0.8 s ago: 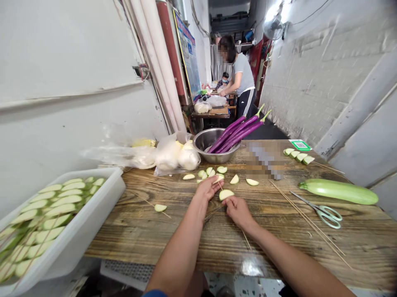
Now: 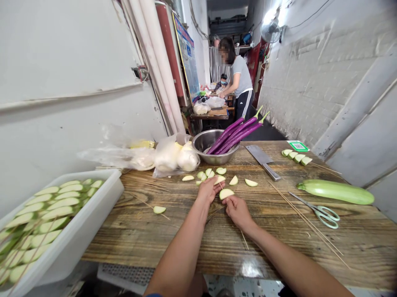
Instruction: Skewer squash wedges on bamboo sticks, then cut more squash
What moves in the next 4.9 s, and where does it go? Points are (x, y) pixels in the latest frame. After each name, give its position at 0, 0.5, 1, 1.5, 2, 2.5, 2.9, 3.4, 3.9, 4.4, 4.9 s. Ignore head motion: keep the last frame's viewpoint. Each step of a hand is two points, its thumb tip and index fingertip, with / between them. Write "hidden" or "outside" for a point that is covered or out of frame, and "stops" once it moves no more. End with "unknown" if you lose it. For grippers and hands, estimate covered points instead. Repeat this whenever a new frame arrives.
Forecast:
bamboo skewer with squash wedges: (227, 195) (229, 191) (227, 184) (230, 185) (261, 169) (237, 174) (219, 192) stops
squash wedge: (220, 180) (226, 183) (226, 176) (226, 177) (262, 162) (235, 166) (215, 186) stops
squash wedge: hidden hidden hidden hidden hidden (220, 174) (205, 172) stops
left hand: (219, 176)/(218, 177) (226, 179)/(225, 180) (224, 175)/(227, 176) (228, 179)/(229, 180) (239, 186)/(243, 183) (217, 173)/(220, 173) (202, 172)/(204, 171) stops
right hand: (227, 199)/(222, 205) (229, 196)/(224, 200) (230, 195)/(225, 198) (231, 195)/(225, 199) (259, 180)/(251, 178) (241, 187)/(234, 189) (226, 204)/(222, 210) stops

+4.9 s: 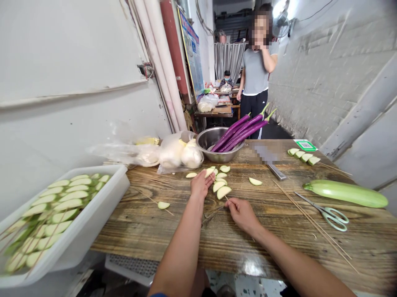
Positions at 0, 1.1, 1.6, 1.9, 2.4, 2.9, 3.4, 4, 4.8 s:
squash wedge: (210, 172) (212, 173) (214, 174) (213, 174) (213, 174) (216, 173) (213, 174) (215, 174) (221, 176)
left hand: (206, 170)/(207, 170) (210, 172)/(211, 172) (212, 172)/(212, 172) (211, 172)/(212, 172) (212, 173)/(212, 172) (213, 173)/(212, 172) (211, 172)/(212, 171) (213, 172)/(214, 171) (219, 173)/(220, 173)
right hand: (230, 203)/(225, 209) (230, 203)/(225, 208) (229, 203)/(225, 209) (229, 202)/(224, 207) (230, 202)/(225, 206) (228, 199)/(223, 204) (229, 200)/(223, 203) (229, 199)/(223, 201) (229, 196)/(225, 200)

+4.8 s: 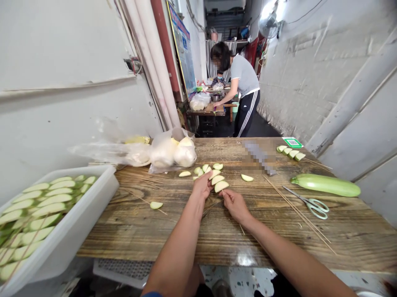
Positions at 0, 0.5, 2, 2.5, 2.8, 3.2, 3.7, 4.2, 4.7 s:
bamboo skewer with squash wedges: (221, 186) (236, 170) (224, 183) (226, 182) (222, 184) (223, 184) (260, 165) (258, 163) (257, 162)
squash wedge: (218, 179) (234, 164) hidden hidden hidden hidden hidden hidden hidden
squash wedge: (215, 173) (232, 157) (216, 168) (218, 167) (214, 169) (217, 172) hidden hidden hidden
squash wedge: (247, 177) (247, 177) (247, 177) (247, 177) (247, 177) (247, 177) (247, 177) (247, 177) (231, 163)
left hand: (212, 171)/(213, 171) (224, 171)/(226, 171) (222, 168)/(222, 169) (224, 170)/(225, 171) (214, 165)/(216, 167) (216, 167)/(218, 167) (223, 168)/(222, 163) (243, 177)/(244, 171) (233, 162)/(236, 163)
right hand: (223, 192)/(219, 197) (237, 179)/(232, 183) (225, 187)/(222, 194) (226, 187)/(222, 194) (225, 190)/(222, 196) (225, 190)/(221, 196) (259, 170)/(252, 171) unknown

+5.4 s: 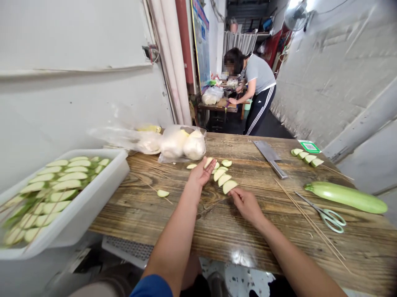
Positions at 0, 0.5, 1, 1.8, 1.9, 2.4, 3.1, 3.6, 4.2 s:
squash wedge: (208, 163) (210, 164) (211, 164) (212, 165) (212, 165) (214, 166) (216, 167) stops
left hand: (207, 159)/(209, 159) (208, 160)/(210, 161) (210, 160)/(211, 161) (212, 161)/(213, 161) (213, 161)/(214, 161) (215, 162)/(216, 162) (218, 164)/(218, 163) stops

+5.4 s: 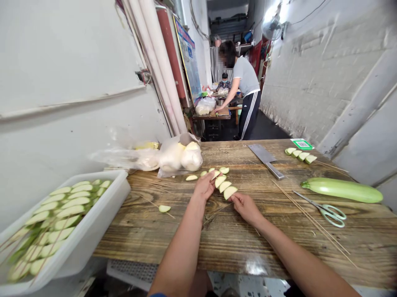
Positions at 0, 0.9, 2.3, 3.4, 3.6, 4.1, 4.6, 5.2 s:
bamboo skewer with squash wedges: (227, 189) (227, 188) (227, 188) (227, 189) (227, 189) (228, 189) (228, 188) (242, 171)
squash wedge: (215, 174) (216, 173) (216, 174) (215, 175) (216, 175) (218, 176) (218, 175) (237, 157)
left hand: (216, 173)/(217, 171) (218, 173)/(220, 173) (219, 175)/(220, 173) (213, 174)/(215, 172) (214, 174)/(216, 173) (216, 175)/(218, 173) (217, 174)/(220, 173) (209, 171)/(209, 169)
right hand: (232, 197)/(229, 203) (232, 195)/(229, 202) (232, 197)/(233, 205) (232, 198)/(233, 206) (232, 197)/(233, 206) (232, 197)/(233, 206) (232, 196)/(233, 205) (244, 184)/(240, 188)

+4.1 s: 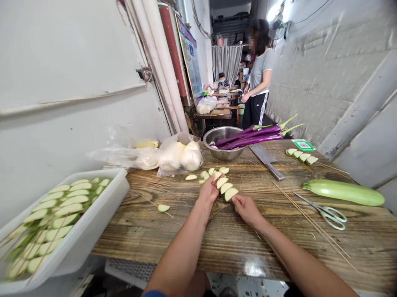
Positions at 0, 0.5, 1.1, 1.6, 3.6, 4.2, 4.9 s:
bamboo skewer with squash wedges: (228, 189) (228, 189) (242, 171) (237, 174) hidden hidden hidden
squash wedge: (217, 176) (218, 175) (237, 157) (229, 161) hidden hidden hidden
bare bamboo skewer: hidden hidden hidden hidden outside outside (361, 191)
left hand: (215, 175)/(218, 173) (216, 174)/(219, 173) (208, 171)/(209, 169) (229, 177)/(232, 175) unknown
right hand: (232, 198)/(232, 207) (231, 197)/(232, 206) (244, 184)/(239, 189) (240, 187)/(235, 188) (249, 192)/(247, 194) (318, 212)/(312, 215) (295, 190)/(290, 190)

